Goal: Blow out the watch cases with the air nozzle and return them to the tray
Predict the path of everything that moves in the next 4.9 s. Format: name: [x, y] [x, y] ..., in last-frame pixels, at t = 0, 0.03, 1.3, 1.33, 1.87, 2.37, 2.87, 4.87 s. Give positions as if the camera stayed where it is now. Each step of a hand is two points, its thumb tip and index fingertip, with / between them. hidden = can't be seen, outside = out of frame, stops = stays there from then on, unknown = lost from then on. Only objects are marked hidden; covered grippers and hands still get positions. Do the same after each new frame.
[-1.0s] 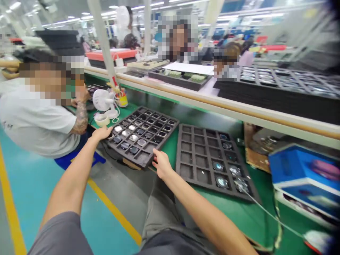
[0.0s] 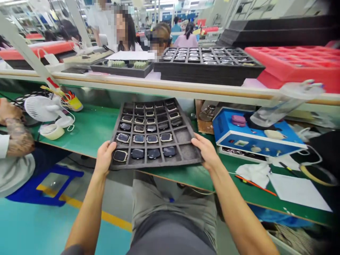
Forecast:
black foam tray of dark watch cases: [153, 133] [156, 133] [169, 137] stops
air nozzle with thin clear hose: hidden hidden [233, 173] [233, 173] [262, 187] [246, 172] [246, 172] [242, 194]
black watch case: [177, 123] [177, 123] [177, 123] [177, 123] [177, 123] [177, 123] [177, 123] [200, 133]
left hand: [119, 143]/[118, 144] [123, 143]/[121, 144] [172, 168]/[181, 151] [171, 167]/[180, 150] [179, 159]/[184, 142] [206, 163]/[211, 154] [200, 159]/[207, 154] [194, 137]/[195, 135]
right hand: [191, 140]/[187, 134] [195, 140]/[191, 134] [249, 168]/[242, 169] [251, 167]/[244, 169] [303, 169]/[288, 178] outside outside [249, 181]/[247, 194]

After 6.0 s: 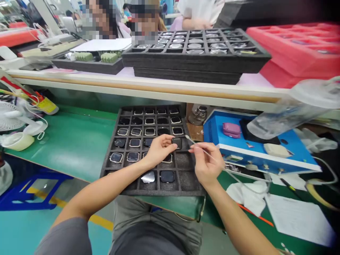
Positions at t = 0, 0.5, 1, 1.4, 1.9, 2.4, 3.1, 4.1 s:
air nozzle with thin clear hose: [201, 147] [200, 148] [198, 147] [197, 147] [197, 147] [198, 148] [203, 146] [208, 142]
black watch case: [177, 143] [179, 144] [183, 143] [183, 143] [183, 143] [184, 143] [188, 140] [189, 138]
left hand: [179, 147]/[175, 140] [179, 149]/[178, 141] [183, 150]/[181, 142] [183, 150]/[181, 142] [183, 150]/[182, 142] [183, 150]/[182, 142] [185, 147]/[181, 138] [185, 144]/[177, 135]
right hand: [196, 148]/[194, 146] [195, 147]/[191, 144] [196, 147]/[190, 146] [196, 148]/[191, 146] [196, 147]/[191, 146] [195, 147]/[190, 146] [196, 143]/[190, 142] [199, 138]/[192, 139]

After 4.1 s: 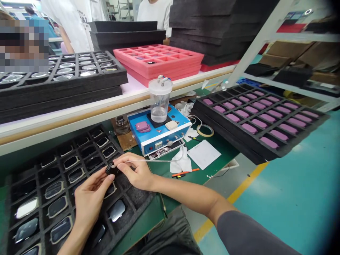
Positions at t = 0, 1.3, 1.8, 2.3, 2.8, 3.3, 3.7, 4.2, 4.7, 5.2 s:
air nozzle with thin clear hose: [129, 161] [148, 157] [145, 156] [142, 155] [133, 163] [131, 166] [132, 165] [129, 165] stops
black watch case: [112, 169] [143, 146] [223, 91] hidden hidden hidden hidden hidden hidden hidden
black watch case: hidden hidden hidden [105, 184] [105, 184] [105, 182] [104, 181] [114, 174] stops
left hand: [116, 174]/[108, 167] [149, 154]/[139, 138] [224, 92]/[223, 87] unknown

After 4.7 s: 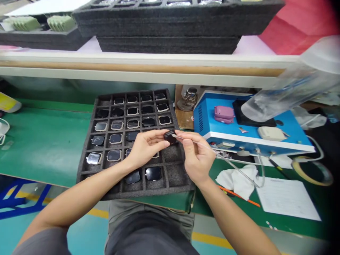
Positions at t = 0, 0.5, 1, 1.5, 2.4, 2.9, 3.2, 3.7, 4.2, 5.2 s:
air nozzle with thin clear hose: [187, 140] [188, 140] [193, 135] [195, 134] [193, 139] [193, 136] [193, 136] [194, 137] [194, 137] [207, 140]
black watch case: [171, 137] [171, 137] [174, 131] [175, 131] [174, 134] [175, 134] [176, 134] [174, 134] [175, 134] [181, 175]
left hand: [172, 145]/[171, 132] [173, 146]/[171, 132] [173, 140]/[166, 127] [174, 138]/[167, 125] [173, 143]/[169, 130] [174, 141]/[168, 129] [174, 142]/[168, 129] [174, 141]/[167, 129] [174, 141]/[167, 129] [176, 172]/[187, 166]
right hand: [185, 140]/[180, 138] [185, 140]/[180, 138] [187, 132]/[180, 132] [188, 132]/[180, 131] [186, 136]/[179, 134] [187, 135]/[179, 134] [187, 135]/[179, 133] [187, 134]/[180, 133] [187, 134]/[180, 133] [202, 136]/[194, 134]

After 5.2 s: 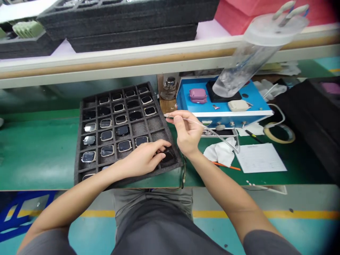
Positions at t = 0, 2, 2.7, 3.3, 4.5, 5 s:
air nozzle with thin clear hose: [182, 119] hidden [173, 122] [171, 121] [170, 120] [171, 118]
black watch case: [135, 115] hidden [137, 115] [155, 121] [155, 119] [155, 117]
left hand: [163, 153]/[173, 146] [229, 112]/[223, 110] [138, 118]/[139, 115] [157, 123]/[159, 117] [157, 124]/[159, 117] [156, 122]/[157, 115]

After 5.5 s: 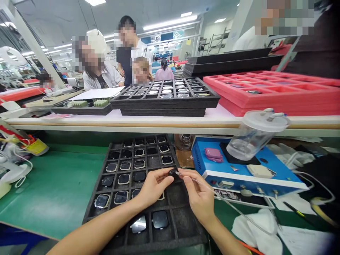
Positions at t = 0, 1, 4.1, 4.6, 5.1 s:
air nozzle with thin clear hose: [190, 178] [192, 179] hidden [200, 178] [193, 178]
black watch case: [174, 174] [175, 174] outside hidden hidden
left hand: [177, 178]/[180, 170] [178, 178]/[181, 171] outside [183, 206]/[187, 201] [163, 151]/[161, 147]

